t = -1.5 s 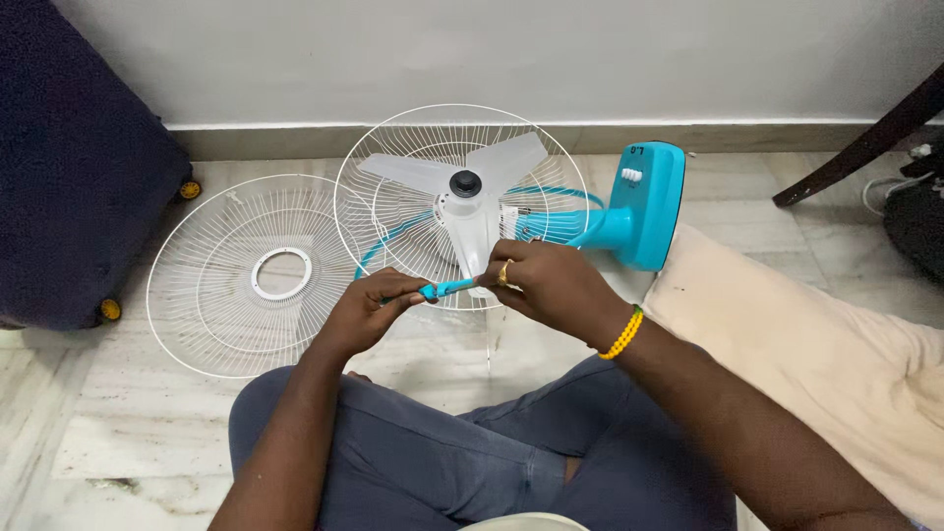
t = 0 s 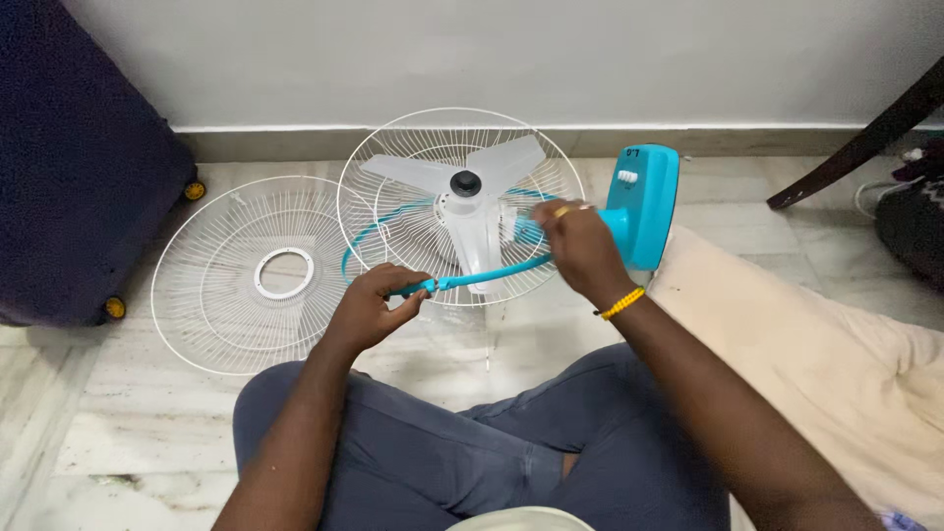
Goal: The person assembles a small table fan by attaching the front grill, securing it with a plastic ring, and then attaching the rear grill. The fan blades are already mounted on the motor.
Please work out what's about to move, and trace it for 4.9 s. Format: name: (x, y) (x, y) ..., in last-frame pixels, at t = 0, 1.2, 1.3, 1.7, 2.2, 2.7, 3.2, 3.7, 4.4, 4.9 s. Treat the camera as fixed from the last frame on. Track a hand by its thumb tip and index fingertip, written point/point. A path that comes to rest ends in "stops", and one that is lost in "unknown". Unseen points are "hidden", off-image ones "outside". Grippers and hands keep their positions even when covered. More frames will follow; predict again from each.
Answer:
teal plastic grill ring: (469, 239) (503, 229) (500, 227) (481, 214) (461, 213) (457, 216) (453, 217) (454, 218) (455, 232) (457, 237)
green-handled screwdriver: hidden (621, 205) (625, 204) (614, 205) (593, 205) (580, 257) (570, 298) (572, 310) stops
left hand: (424, 297)/(431, 283) (366, 250)/(373, 252) (378, 257)/(383, 263) (357, 239)/(386, 247) (351, 229)/(352, 233) (347, 239)/(338, 236) (341, 233)/(337, 243) (339, 241)/(344, 240) (335, 239)/(329, 236) (325, 200)/(330, 218)
right hand: (530, 223)/(533, 212) (600, 217)/(606, 204) (604, 218)/(609, 205) (594, 220)/(601, 202) (578, 221)/(579, 206) (595, 239)/(591, 243) (571, 311)/(581, 299) (582, 254)/(584, 257) (586, 209)/(581, 211) (579, 204)/(581, 204)

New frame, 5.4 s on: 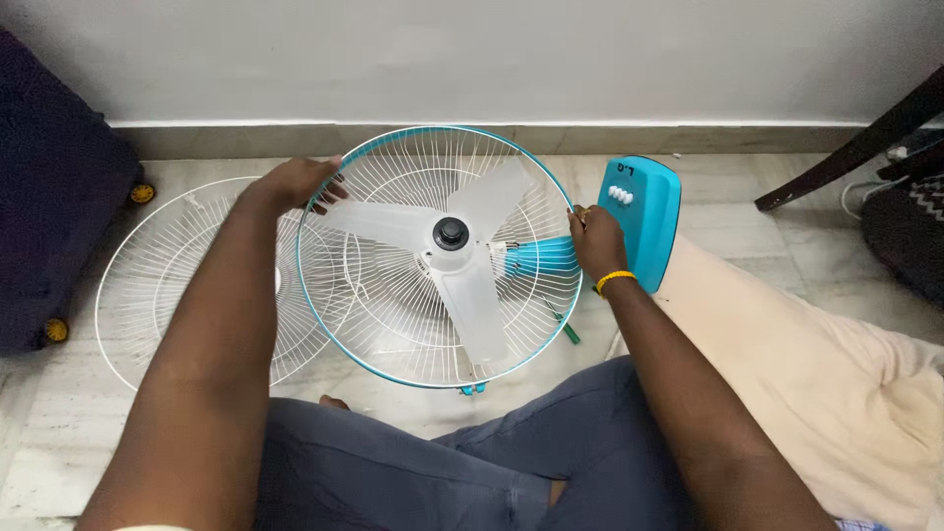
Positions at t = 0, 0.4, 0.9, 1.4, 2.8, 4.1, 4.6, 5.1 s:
left hand: (338, 158)/(337, 186) (355, 167)/(343, 176) (348, 169)/(339, 169) (353, 165)/(342, 167) (311, 197)/(314, 187) (301, 236)/(300, 243) (295, 239)/(290, 236) (309, 275)/(306, 278)
right hand: (571, 214)/(581, 227) (572, 214)/(584, 224) (453, 130)/(450, 122) (460, 129)/(463, 126) (553, 205)/(557, 197) (552, 193)/(562, 191) (576, 255)/(580, 249) (577, 233)/(585, 233)

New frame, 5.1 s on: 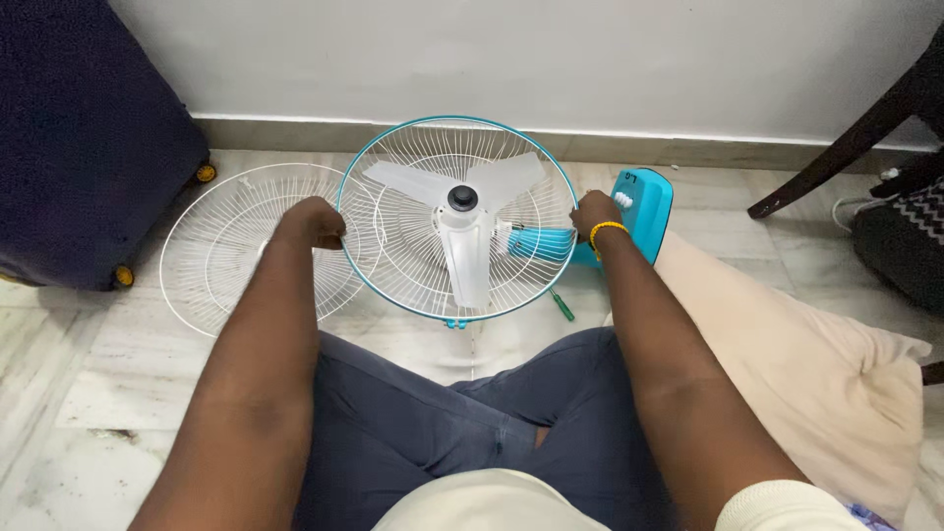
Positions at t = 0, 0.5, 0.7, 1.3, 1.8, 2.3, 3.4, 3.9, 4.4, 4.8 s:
left hand: (341, 231)/(339, 235) (335, 228)/(330, 228) (344, 236)/(337, 234) (358, 246)/(353, 244) (427, 296)/(428, 296) (439, 304)/(443, 303) (437, 301)/(434, 300) (416, 295)/(413, 299) (432, 309)/(434, 308) (434, 307)/(436, 310)
right hand: (572, 215)/(580, 216) (556, 253)/(564, 236) (558, 252)/(566, 238) (543, 260)/(547, 257) (531, 289)/(544, 275) (529, 297)/(543, 271) (468, 318)/(466, 311) (464, 323)/(463, 311) stops

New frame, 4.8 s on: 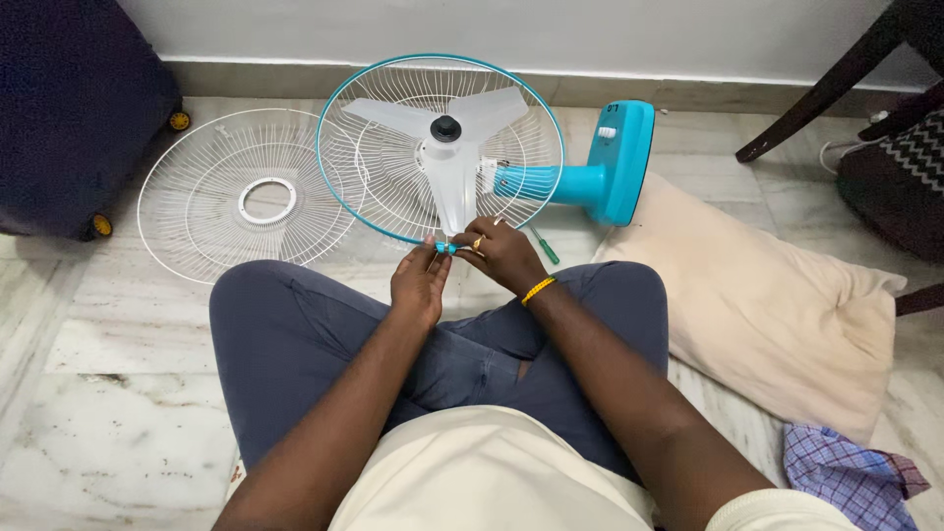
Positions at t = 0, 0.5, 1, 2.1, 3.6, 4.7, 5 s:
white wire front grill: (264, 201) (264, 201) (264, 201) (264, 201) (264, 201) (261, 190) (226, 157)
left hand: (428, 241)/(429, 245) (424, 234)/(431, 242) (374, 209)/(381, 224) (331, 166)/(323, 165) (240, 165)/(234, 152) (192, 243)/(190, 250) (139, 187)/(134, 185)
right hand: (459, 255)/(456, 241) (469, 250)/(471, 233) (538, 197)/(551, 170) (562, 169)/(565, 162) (334, 189)/(313, 177) (304, 257)/(284, 256) (289, 238)/(246, 226)

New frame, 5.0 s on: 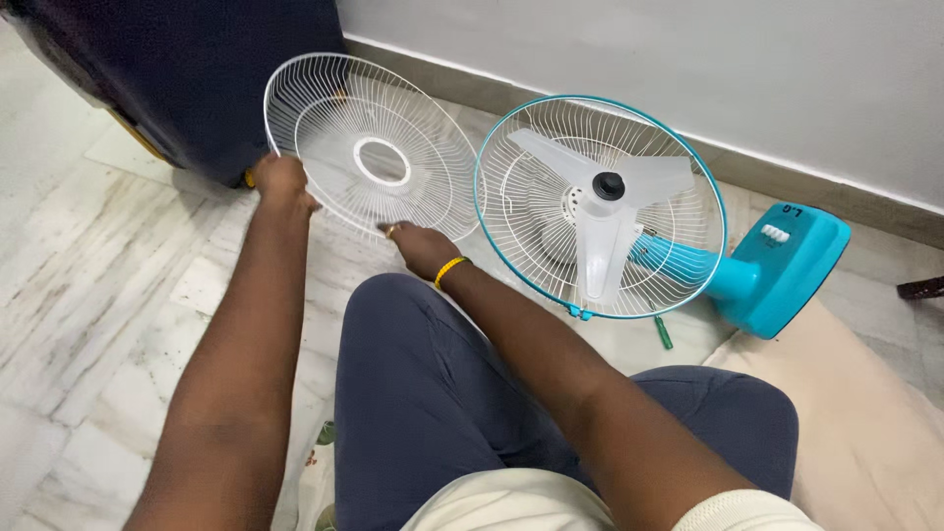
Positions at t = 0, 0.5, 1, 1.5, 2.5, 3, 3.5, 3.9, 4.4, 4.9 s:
white wire front grill: (378, 153) (372, 112) (386, 86) (455, 88) (607, 183) (604, 209) stops
left hand: (295, 164)/(289, 158) (341, 71)/(307, 28) (335, 79)/(303, 76) (298, 100)/(322, 109) (531, 149)/(498, 122) (531, 187)/(485, 154) (527, 189)/(483, 158) (524, 185)/(482, 156) (523, 180)/(482, 150) (523, 174)/(484, 145)
right hand: (415, 250)/(379, 227) (385, 171)/(364, 126) (478, 82)/(489, 33) (615, 124)/(626, 91) (740, 224)/(751, 218) (728, 257)/(759, 249) (723, 256)/(755, 250) (718, 252)/(753, 245) stops

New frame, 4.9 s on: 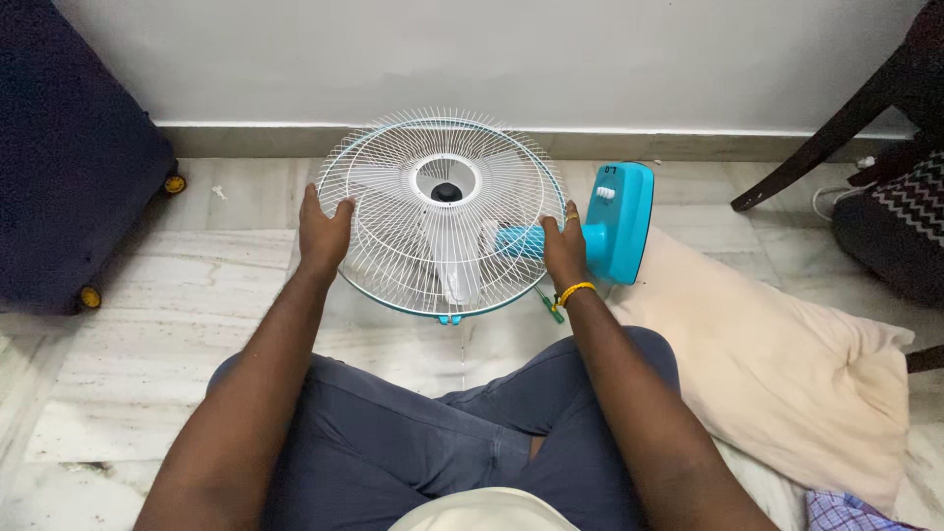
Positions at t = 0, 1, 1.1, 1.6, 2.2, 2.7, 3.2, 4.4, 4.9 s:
teal plastic grill ring: (444, 218) (444, 218) (444, 218) (444, 218) (444, 218) (444, 218) (444, 218) (441, 195) (443, 191)
left hand: (351, 201)/(309, 185) (353, 195)/(309, 182) (355, 195)/(310, 180) (353, 197)/(310, 182) (353, 199)/(310, 184) (350, 199)/(312, 183) (326, 153)/(302, 155) (418, 86)/(419, 102) (431, 87)/(421, 110)
right hand: (544, 218)/(570, 201) (541, 217)/(570, 202) (541, 217)/(570, 201) (539, 217)/(569, 203) (540, 216)/(569, 201) (541, 216)/(568, 204) (558, 179)/(579, 178) (481, 81)/(479, 98) (470, 95)/(469, 107)

